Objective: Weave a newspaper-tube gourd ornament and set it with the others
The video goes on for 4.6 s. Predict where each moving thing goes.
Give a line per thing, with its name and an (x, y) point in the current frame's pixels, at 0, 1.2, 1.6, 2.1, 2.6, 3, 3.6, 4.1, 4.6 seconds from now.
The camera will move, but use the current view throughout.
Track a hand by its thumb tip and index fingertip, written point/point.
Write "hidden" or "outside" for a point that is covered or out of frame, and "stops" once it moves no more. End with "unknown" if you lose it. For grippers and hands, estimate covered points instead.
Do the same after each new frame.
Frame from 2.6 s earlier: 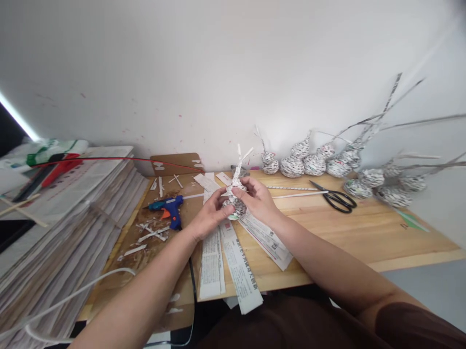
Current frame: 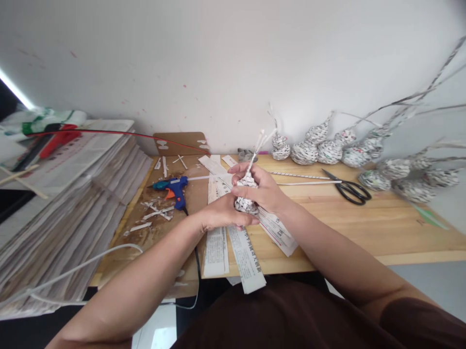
woven newspaper gourd with short white stems: (246, 194) (229, 171) (224, 171) (244, 187) (247, 189) (245, 189) (318, 159) (435, 186) (419, 186)
left hand: (261, 220)/(258, 206) (211, 161)/(241, 171) (234, 181)/(231, 170) (244, 204)/(243, 187) (256, 211)/(250, 180) (254, 209)/(246, 182) (247, 202)/(246, 194) (248, 203)/(245, 200) (249, 205)/(245, 203)
right hand: (232, 191)/(232, 172) (244, 167)/(246, 170) (252, 160)/(254, 168) (230, 188)/(237, 173) (234, 181)/(242, 177) (236, 179)/(243, 173) (301, 175)/(304, 164) (410, 190)/(431, 186) (398, 191)/(412, 187)

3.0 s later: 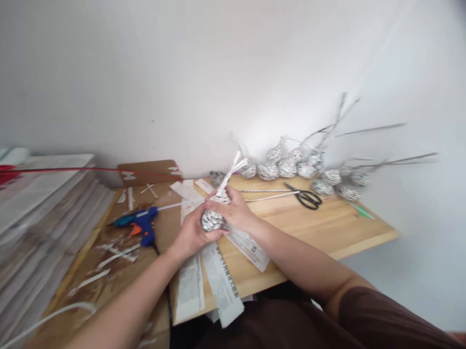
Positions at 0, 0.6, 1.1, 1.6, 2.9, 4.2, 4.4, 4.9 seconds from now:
woven newspaper gourd with short white stems: (216, 211) (279, 177) (359, 188) (353, 189) (332, 192) (343, 185) (342, 183) hidden
woven newspaper gourd with long stems: (315, 161) (315, 161) (315, 161) (315, 161) (315, 161) (315, 161) (315, 161) (320, 151)
left hand: (226, 230)/(218, 204) (220, 224)/(219, 216) (221, 225)/(219, 222) (222, 227)/(220, 225) (221, 224)/(217, 223) stops
right hand: (204, 204)/(212, 196) (262, 192)/(265, 182) (344, 193)/(356, 188) (338, 194)/(346, 189) (331, 198)/(336, 188) (334, 193)/(342, 187) (339, 193)/(346, 188) (308, 148)/(311, 147)

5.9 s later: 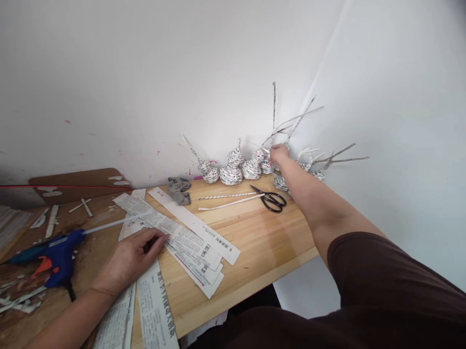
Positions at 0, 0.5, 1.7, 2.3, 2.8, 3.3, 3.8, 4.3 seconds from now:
left hand: (167, 239)/(164, 240) (167, 239)/(165, 240) (165, 233)/(166, 237) (170, 235)/(169, 233) (165, 210)/(166, 203) (183, 215)/(180, 218) (181, 212)/(183, 219) (178, 217)/(181, 218)

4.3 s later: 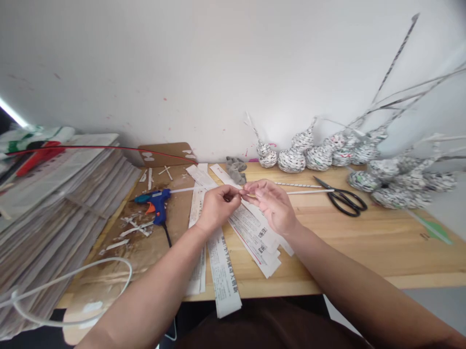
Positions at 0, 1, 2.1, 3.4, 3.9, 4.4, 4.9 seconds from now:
left hand: (240, 195)/(242, 197) (245, 194)/(246, 194) (246, 192)/(245, 193) (238, 187)/(238, 183) (237, 190)/(239, 187) (244, 195)/(242, 198) (245, 197)/(243, 201)
right hand: (257, 190)/(253, 190) (260, 188)/(256, 192) (245, 195)/(243, 199) (241, 203)/(235, 187) (258, 166)/(257, 156) (255, 149)/(261, 144) (264, 142)/(270, 145)

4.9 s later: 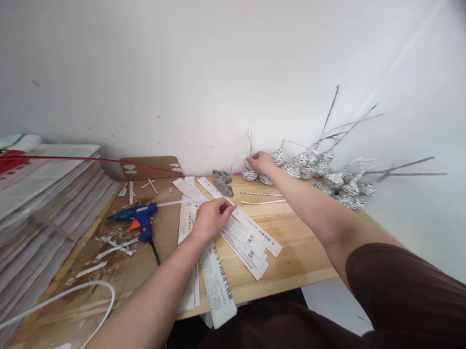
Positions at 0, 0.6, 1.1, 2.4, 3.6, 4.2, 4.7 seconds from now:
grey cloth: (222, 182) (222, 182) (222, 182) (221, 178) (229, 203) (242, 197) (246, 200)
left hand: (234, 206)/(232, 211) (236, 208)/(234, 213) (237, 210)/(235, 215) (232, 197)/(223, 208) (234, 203)/(221, 207) (234, 201)/(227, 207) (236, 196)/(235, 211)
right hand: (247, 158)/(252, 160) (239, 163)/(248, 161) (242, 167)/(252, 163) (220, 188)/(218, 173) (229, 202)/(231, 202) (249, 183)/(246, 186) (255, 180)/(244, 194)

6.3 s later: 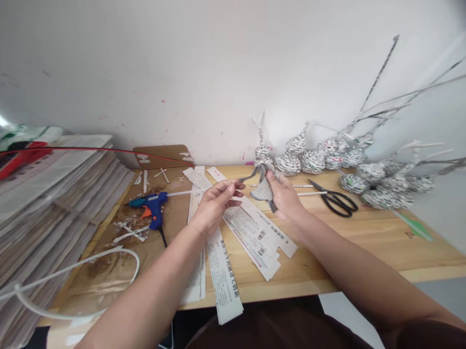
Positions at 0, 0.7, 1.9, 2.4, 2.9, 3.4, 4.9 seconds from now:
grey cloth: (263, 187) (260, 202) (241, 170) stops
left hand: (239, 187)/(241, 184) (245, 192)/(253, 185) (241, 187)/(242, 188) (247, 193)/(248, 187) (247, 196)/(249, 187) (246, 193)/(246, 183) (236, 192)/(238, 193)
right hand: (264, 170)/(259, 177) (254, 182)/(255, 179) (246, 185)/(242, 185) (250, 186)/(247, 189) (254, 186)/(253, 191) (252, 182)/(250, 185) (248, 192)/(242, 196)

